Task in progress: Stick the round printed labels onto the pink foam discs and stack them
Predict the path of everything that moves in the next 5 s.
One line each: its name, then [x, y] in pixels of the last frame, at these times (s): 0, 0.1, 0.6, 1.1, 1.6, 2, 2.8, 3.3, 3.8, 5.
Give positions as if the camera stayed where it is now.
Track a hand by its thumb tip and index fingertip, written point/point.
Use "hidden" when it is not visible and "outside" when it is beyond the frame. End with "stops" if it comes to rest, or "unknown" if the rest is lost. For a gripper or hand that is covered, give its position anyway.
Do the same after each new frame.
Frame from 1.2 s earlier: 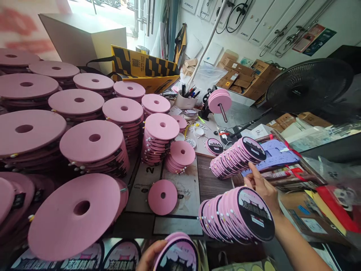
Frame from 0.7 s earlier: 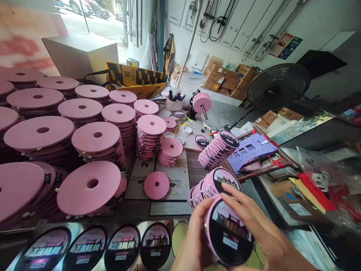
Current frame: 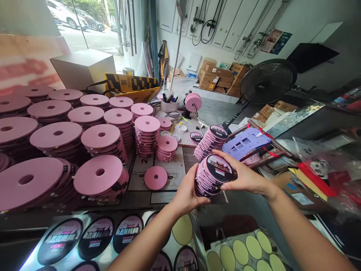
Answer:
labelled pink foam disc: [220, 169] [220, 168] [223, 172] [222, 172] [221, 173] [219, 172] [211, 160] [198, 141] [195, 132] [200, 134]
stack of labelled pink discs: [210, 178] [211, 178] [212, 179] [211, 179] [210, 180] [210, 180] [202, 170] [192, 154] [190, 146] [194, 147]
left hand: [212, 203]/[200, 164] [214, 202]/[200, 163] [216, 200]/[204, 167] [215, 198]/[200, 165] [212, 199]/[198, 164] [211, 199]/[197, 163] [187, 189]/[188, 169] [182, 178]/[177, 159] [186, 173]/[179, 152] outside/[200, 240]
right hand: [220, 187]/[213, 151] [224, 189]/[216, 150] [214, 195]/[213, 180] [212, 194]/[213, 180] [211, 195]/[212, 181] [211, 195]/[212, 177] [196, 189]/[201, 179] [187, 172]/[191, 165] [186, 163]/[192, 154] [197, 262]/[196, 241]

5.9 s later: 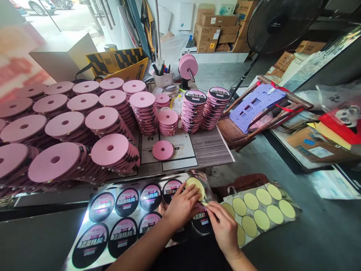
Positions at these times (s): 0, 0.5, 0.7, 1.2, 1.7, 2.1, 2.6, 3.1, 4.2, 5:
pink foam disc: [163, 151] [163, 151] [159, 153] [166, 157] [172, 179] stops
round black and pink label: [202, 219] [196, 174] [162, 148] [164, 152] [168, 180] [169, 183] [169, 183] [170, 183] [172, 183] [171, 180]
left hand: [203, 211]/[206, 196] [173, 175]/[173, 164] [158, 160]/[152, 150] [162, 162]/[156, 148] [162, 197]/[159, 167] [164, 198]/[159, 170] [165, 197]/[159, 169] [165, 197]/[159, 169] [166, 198]/[159, 170] [166, 194]/[157, 171]
right hand: [209, 209]/[205, 207] [203, 173]/[204, 173] [171, 145]/[174, 144] [172, 150]/[174, 148] [179, 172]/[181, 168] [181, 175]/[183, 171] [180, 176]/[183, 172] [180, 175]/[182, 172] [181, 175]/[182, 172] [177, 171]/[180, 166]

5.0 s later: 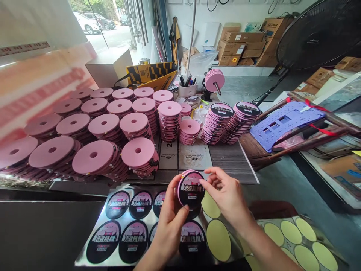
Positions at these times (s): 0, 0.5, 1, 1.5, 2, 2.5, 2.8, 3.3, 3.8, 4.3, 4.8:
pink foam disc: [191, 190] [215, 168] stops
round black and pink label: [192, 190] [215, 167] stops
round black and pink label: [192, 210] [192, 210] [192, 210] [192, 210] [192, 210] [192, 210] [192, 210] [192, 210] [192, 210] [199, 199] [186, 213]
left hand: [190, 203]/[180, 177] [188, 201]/[191, 187] [192, 205]/[192, 189] [199, 203]/[198, 188] [198, 203]/[196, 188] [198, 203]/[196, 188] [198, 202]/[197, 188] [196, 201]/[194, 187] [197, 201]/[194, 187] [199, 202]/[194, 186] [184, 206]/[187, 189]
right hand: [200, 181]/[202, 176] [221, 162]/[222, 158] [200, 199]/[204, 188] [212, 197]/[209, 194] [209, 195]/[208, 195] [208, 193]/[207, 190] [207, 193]/[206, 189] [206, 192]/[204, 190] [206, 191]/[206, 190] [206, 191]/[205, 192] [208, 219]/[203, 220]

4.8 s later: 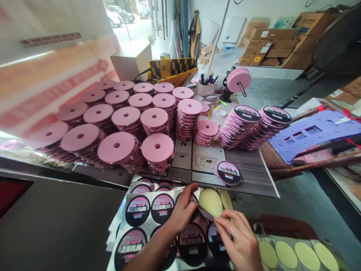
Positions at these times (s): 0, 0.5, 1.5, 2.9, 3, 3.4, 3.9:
round black and pink label: [209, 215] [147, 141] [179, 201] [182, 196] [182, 196] [184, 196] [188, 198]
pink foam disc: [157, 148] [156, 152] [182, 195] [183, 194] [183, 194] [183, 194] [188, 197]
left hand: [196, 205]/[200, 189] [159, 173]/[139, 155] [174, 224]/[169, 178] [180, 212]/[169, 179] [180, 213]/[169, 179] [180, 214]/[170, 183] [185, 195]/[176, 179]
right hand: [221, 223]/[216, 222] [166, 135]/[168, 130] [197, 190]/[198, 185] [198, 190]/[198, 185] [197, 190]/[198, 185] [195, 187]/[194, 185] [198, 194]/[197, 180]

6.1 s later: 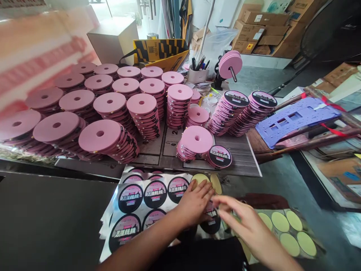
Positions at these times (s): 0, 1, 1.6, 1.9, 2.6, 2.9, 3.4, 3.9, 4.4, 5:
round black and pink label: [210, 219] [210, 219] [210, 216] [209, 197] [206, 130] [221, 176] [195, 174] [194, 177] stops
pink foam disc: [197, 139] [197, 139] [197, 139] [197, 139] [196, 145] [191, 176] stops
left hand: [212, 217]/[216, 193] [214, 208]/[214, 195] [214, 206]/[215, 194] [207, 197]/[213, 190] [189, 152]/[181, 132] [184, 173]/[174, 156] [173, 176]/[180, 158] [185, 192]/[180, 159] stops
right hand: [219, 213]/[216, 200] [216, 202]/[214, 201] [218, 204]/[214, 203] [233, 233]/[226, 235] [216, 132]/[216, 130] [226, 164]/[220, 157] [211, 166]/[213, 162] [208, 168]/[210, 166] stops

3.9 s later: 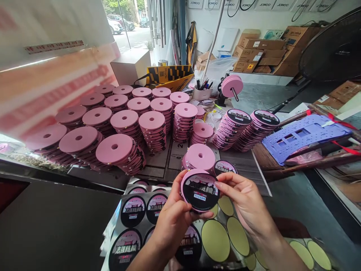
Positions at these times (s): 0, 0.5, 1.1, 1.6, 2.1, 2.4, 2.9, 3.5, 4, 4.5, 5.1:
round black and pink label: [201, 191] [201, 191] [199, 191] [202, 193] [230, 168] stops
pink foam disc: [199, 190] [199, 190] [198, 190] [199, 191] [230, 168] stops
round black and pink label: [187, 204] [187, 204] [187, 204] [187, 204] [187, 204] [187, 204] [187, 204] [187, 204] [187, 204] [188, 204] [209, 224]
left hand: [192, 207]/[188, 172] [194, 206]/[187, 172] [194, 208]/[185, 173] [201, 207]/[190, 178] [186, 208]/[194, 196] [176, 202]/[180, 191] [183, 196]/[186, 188] [185, 190]/[186, 189] [184, 190]/[186, 189] [183, 190]/[185, 189] [175, 179]/[177, 171]
right hand: [215, 184]/[217, 181] [214, 183]/[216, 181] [213, 185]/[215, 182] [209, 183]/[210, 176] [237, 161]/[235, 160] [236, 163]/[237, 159] [191, 198]/[192, 191] [195, 195]/[191, 195] [193, 194]/[190, 193] [195, 197]/[190, 195] [223, 196]/[219, 199]

